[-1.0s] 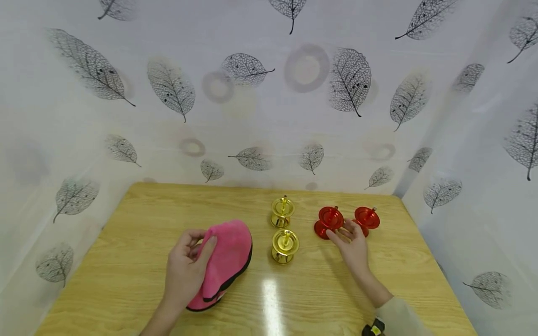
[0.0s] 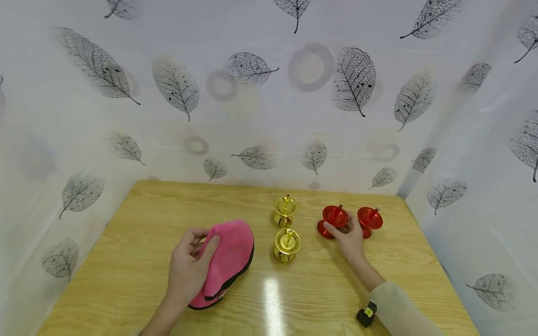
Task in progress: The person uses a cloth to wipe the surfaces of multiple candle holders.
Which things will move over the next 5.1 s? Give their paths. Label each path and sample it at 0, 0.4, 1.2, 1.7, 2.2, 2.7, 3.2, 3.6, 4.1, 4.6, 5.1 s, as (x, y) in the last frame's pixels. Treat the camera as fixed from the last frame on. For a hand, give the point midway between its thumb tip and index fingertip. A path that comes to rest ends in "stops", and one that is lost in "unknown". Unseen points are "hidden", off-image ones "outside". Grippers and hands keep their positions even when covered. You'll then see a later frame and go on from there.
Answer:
pink cloth with black trim: (224, 261) (227, 261) (235, 260) (252, 266) (265, 273) (275, 260) (275, 262) (271, 270) stops
red candle holder: (332, 221) (338, 222) (326, 237) (309, 256) (297, 266) (300, 266) (300, 264) (304, 261) (301, 263) stops
left hand: (217, 237) (218, 236) (228, 237) (249, 247) (273, 266) (288, 274) (285, 273) (279, 272) stops
right hand: (334, 217) (339, 216) (318, 236) (299, 256) (286, 269) (287, 267) (288, 267) (296, 263) (292, 265) stops

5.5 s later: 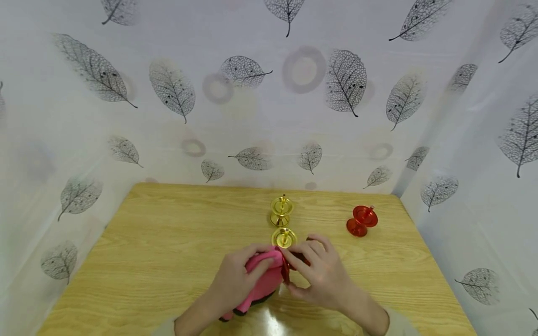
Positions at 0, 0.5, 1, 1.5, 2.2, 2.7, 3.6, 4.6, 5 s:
pink cloth with black trim: (261, 279) (261, 279) (268, 256) (261, 279) (260, 268) (259, 268) (261, 280) (254, 275) (261, 283)
red candle holder: (291, 264) (291, 263) (291, 266) (291, 267) (301, 257) (296, 257) (291, 257) stops
left hand: (276, 259) (273, 254) (277, 267) (274, 259) (265, 251) (270, 255) (278, 259) (265, 248) (278, 255)

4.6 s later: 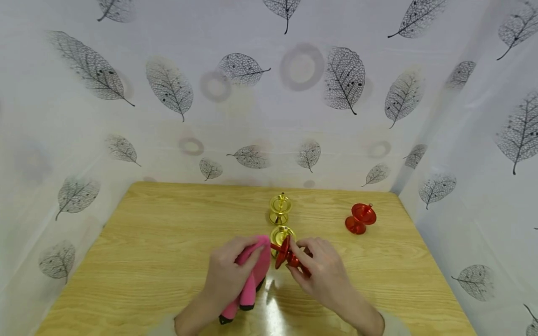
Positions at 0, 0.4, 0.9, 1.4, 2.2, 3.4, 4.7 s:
pink cloth with black trim: (253, 273) (260, 281) (253, 267) (255, 261) (268, 264) (265, 277) (260, 280)
red candle holder: (291, 257) (290, 258) (292, 256) (293, 259) (295, 272) (295, 257) (291, 258)
left hand: (264, 246) (277, 254) (257, 240) (257, 246) (269, 260) (278, 262) (271, 260)

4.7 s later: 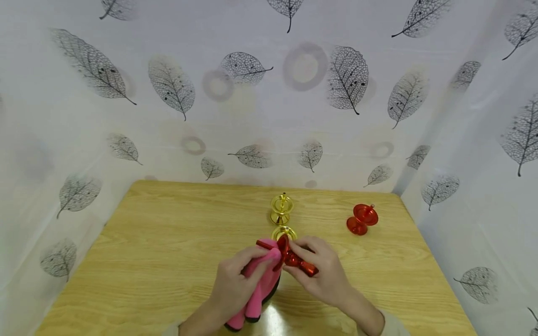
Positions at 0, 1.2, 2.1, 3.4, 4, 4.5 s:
pink cloth with black trim: (261, 281) (261, 272) (266, 278) (264, 282) (260, 285) (243, 276)
left hand: (272, 260) (266, 250) (273, 255) (271, 257) (266, 263) (246, 256)
right hand: (283, 255) (292, 250) (290, 245) (288, 246) (289, 249) (298, 252)

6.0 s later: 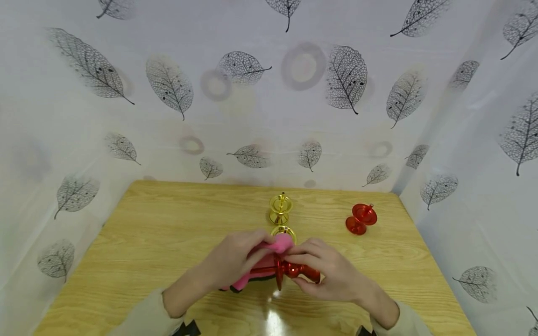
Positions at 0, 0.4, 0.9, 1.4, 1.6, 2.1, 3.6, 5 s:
pink cloth with black trim: (261, 260) (266, 264) (278, 255) (277, 249) (274, 257) (275, 247) (262, 251) (266, 245)
left hand: (274, 249) (276, 256) (278, 268) (277, 270) (274, 269) (277, 278) (273, 279) (265, 276)

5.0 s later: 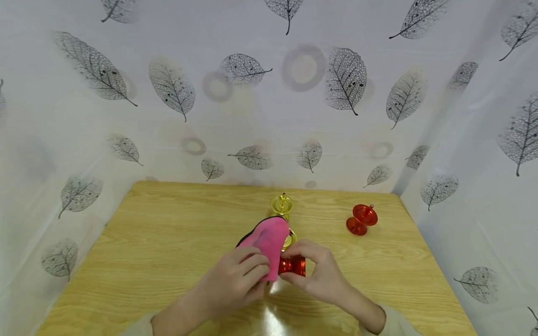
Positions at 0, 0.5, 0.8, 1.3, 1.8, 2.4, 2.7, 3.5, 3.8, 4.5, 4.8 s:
pink cloth with black trim: (266, 245) (240, 273) (254, 272) (272, 273) (278, 273) stops
red candle holder: (288, 266) (295, 257) (300, 239) (294, 241) (296, 244) (301, 244) (302, 244) (303, 248) (305, 244) (303, 249) (302, 250)
left hand: (265, 275) (242, 248) (251, 248) (265, 244) (276, 246) (282, 248) stops
right hand: (279, 269) (296, 258) (302, 237) (296, 236) (299, 241) (300, 244) (302, 244) (303, 249) (304, 245) (307, 242) (304, 247)

